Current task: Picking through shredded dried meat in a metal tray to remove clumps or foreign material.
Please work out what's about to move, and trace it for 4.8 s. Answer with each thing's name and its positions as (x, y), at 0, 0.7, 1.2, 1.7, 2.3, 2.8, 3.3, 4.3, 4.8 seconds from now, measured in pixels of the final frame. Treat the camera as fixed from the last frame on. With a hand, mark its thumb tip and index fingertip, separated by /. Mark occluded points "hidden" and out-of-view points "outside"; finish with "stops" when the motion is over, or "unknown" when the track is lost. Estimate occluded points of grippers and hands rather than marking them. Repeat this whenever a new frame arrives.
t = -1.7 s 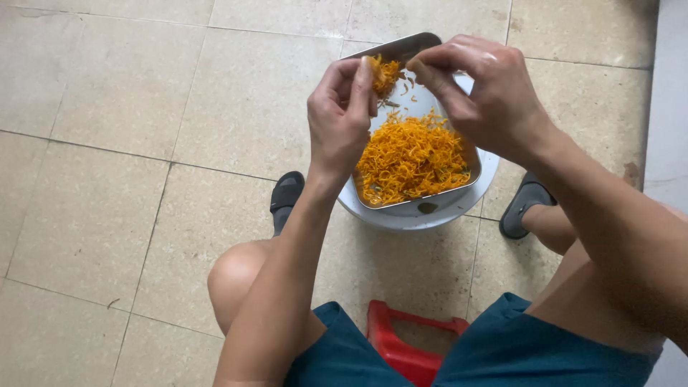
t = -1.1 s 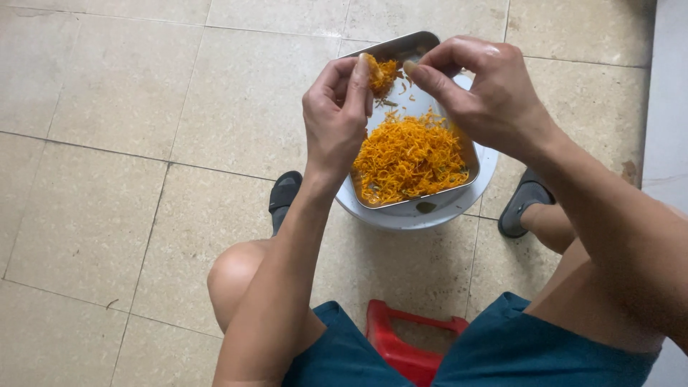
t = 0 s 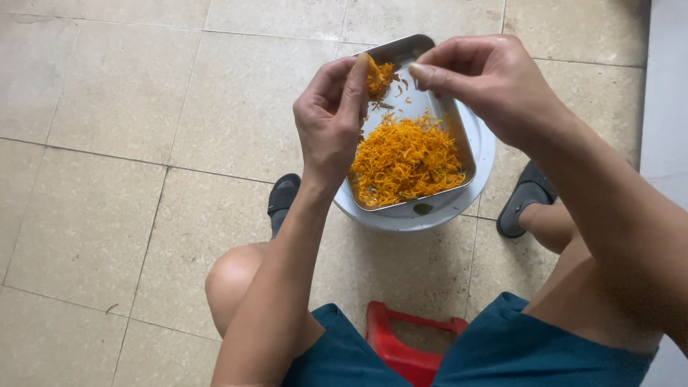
clump of orange shredded dried meat: (371, 68) (381, 85) (401, 80) (399, 77) (390, 79) (403, 112) (379, 116) (386, 87) (388, 91)
left hand: (366, 74)/(371, 66) (369, 85)/(383, 83) (391, 93)/(401, 89) (390, 94)/(397, 86) (383, 88)/(388, 84) (401, 119)/(396, 120) (377, 96)/(394, 82) (377, 84)/(398, 96) (381, 85)/(395, 106)
right hand: (421, 80)/(416, 75) (414, 87)/(401, 86) (410, 76)/(407, 80) (409, 81)/(404, 80) (412, 76)/(410, 71) (420, 111)/(424, 103) (394, 113)/(389, 96) (398, 93)/(396, 86) (399, 94)/(398, 92)

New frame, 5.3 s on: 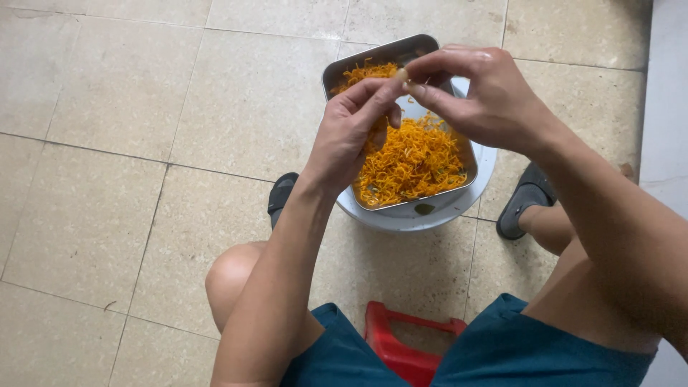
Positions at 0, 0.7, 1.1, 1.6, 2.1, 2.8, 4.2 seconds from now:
left hand: (389, 90)/(402, 91) (402, 109)/(407, 98) (401, 98)/(402, 87) (384, 82)/(396, 101) (376, 81)/(383, 89) (406, 105)/(404, 89) (400, 104)/(399, 77)
right hand: (414, 92)/(407, 79) (414, 97)/(413, 92) (411, 86)/(405, 79) (405, 93)/(400, 86) (409, 93)/(401, 81) (419, 78)/(411, 88) (419, 86)/(413, 81)

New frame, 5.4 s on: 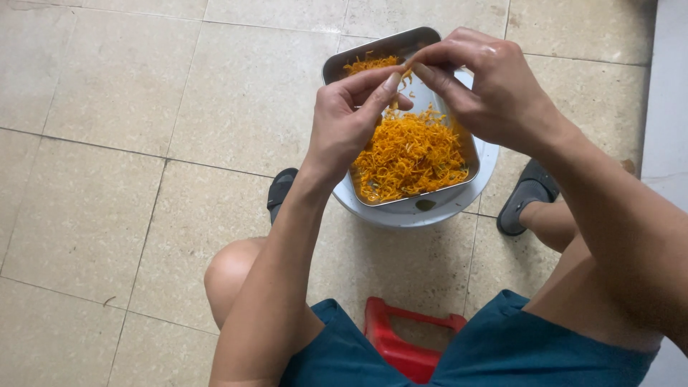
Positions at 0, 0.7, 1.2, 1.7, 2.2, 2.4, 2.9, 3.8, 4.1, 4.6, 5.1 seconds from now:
clump of orange shredded dried meat: (404, 76) (402, 81) (408, 79) (403, 80) (400, 77) (399, 83) (407, 104) (398, 102) (399, 92) (388, 83) (393, 90)
left hand: (396, 85)/(405, 70) (398, 88)/(404, 80) (401, 91)/(409, 84) (400, 89)/(406, 84) (398, 91)/(401, 83) (398, 92)/(402, 87) (408, 109)/(399, 100) (394, 97)/(397, 56) (393, 87)/(389, 41) (381, 78)/(379, 39) (392, 85)/(394, 56)
right hand: (420, 74)/(415, 66) (413, 81)/(411, 72) (420, 75)/(417, 72) (415, 88)/(409, 78) (419, 67)/(421, 67) (432, 65)/(431, 58) (427, 100)/(427, 88) (412, 104)/(404, 97) (412, 91)/(402, 83) (414, 95)/(407, 82) (405, 91)/(399, 94)

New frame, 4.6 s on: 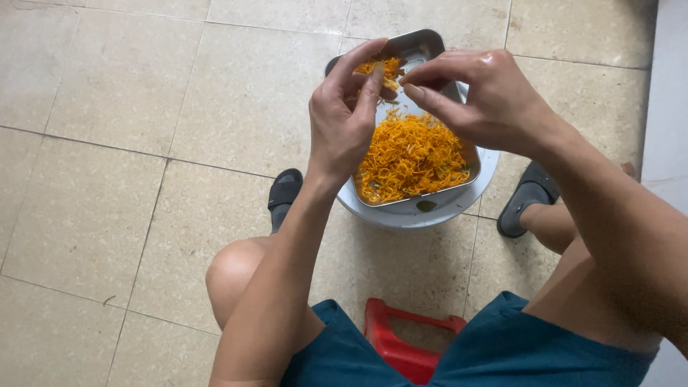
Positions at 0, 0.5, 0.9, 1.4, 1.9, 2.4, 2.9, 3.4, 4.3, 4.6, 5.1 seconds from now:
clump of orange shredded dried meat: (390, 85) (395, 91) (405, 79) (400, 86) (395, 77) (395, 81) (394, 86) (395, 83) (390, 81) stops
left hand: (383, 79)/(382, 41) (394, 87)/(396, 58) (404, 88)/(398, 46) (400, 105)/(407, 74) (382, 81)/(398, 82) (385, 81)/(401, 88) (383, 85)/(398, 95) (387, 78)/(405, 98) (379, 77)/(393, 99) (380, 79)/(398, 93) (383, 79)/(397, 100)
right hand: (416, 96)/(408, 84) (407, 93)/(401, 96) (415, 84)/(413, 87) (421, 74)/(422, 78) (412, 94)/(425, 92) (411, 93)/(404, 85) (409, 93)/(404, 92) (403, 83)/(403, 89) (404, 94)/(399, 89) stops

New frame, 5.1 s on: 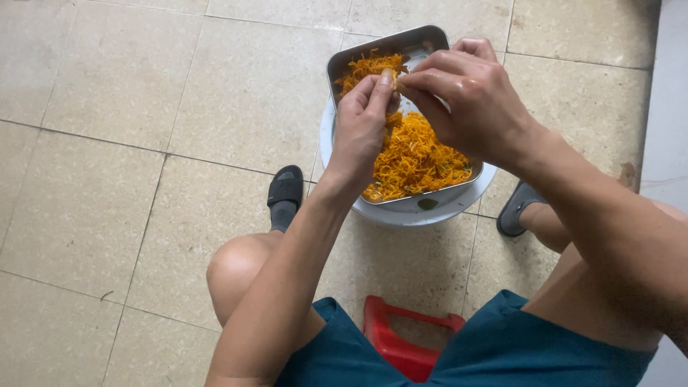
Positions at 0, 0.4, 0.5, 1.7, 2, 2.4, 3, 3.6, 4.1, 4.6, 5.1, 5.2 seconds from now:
left hand: (386, 76)/(400, 97) (382, 79)/(395, 96) (383, 79)/(394, 96) (377, 65)/(385, 96) (386, 65)/(399, 93) (384, 67)/(396, 97) (379, 67)/(390, 94) (384, 67)/(390, 96) (378, 68)/(385, 98) (387, 66)/(395, 104) stops
right hand: (409, 88)/(400, 89) (403, 84)/(402, 91) (404, 85)/(404, 89) (419, 64)/(423, 65) (410, 90)/(405, 82) (405, 91)/(400, 84) (397, 87)/(395, 80) (403, 76)/(404, 76) (413, 94)/(415, 86) (408, 94)/(401, 84) (414, 77)/(418, 78) (415, 84)/(418, 84)

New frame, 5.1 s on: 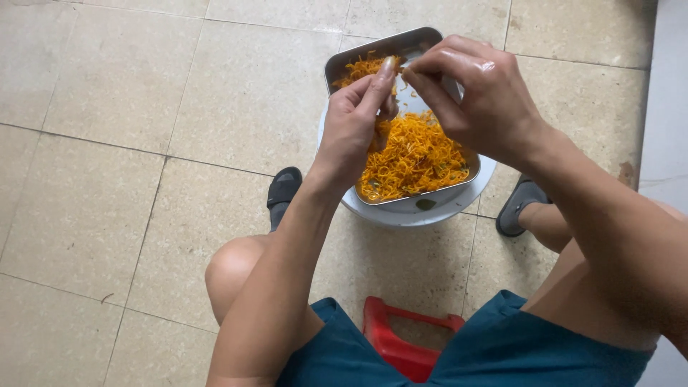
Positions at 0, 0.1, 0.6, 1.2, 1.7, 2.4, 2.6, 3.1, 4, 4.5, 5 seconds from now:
left hand: (387, 71)/(391, 110) (383, 69)/(388, 108) (378, 69)/(386, 104) stops
right hand: (410, 78)/(414, 79) (411, 85)/(414, 85) (400, 95)/(392, 87) (398, 87)/(395, 82) (409, 75)/(404, 70) (405, 88)/(402, 88) (404, 89)/(396, 84) (398, 87)/(392, 81) stops

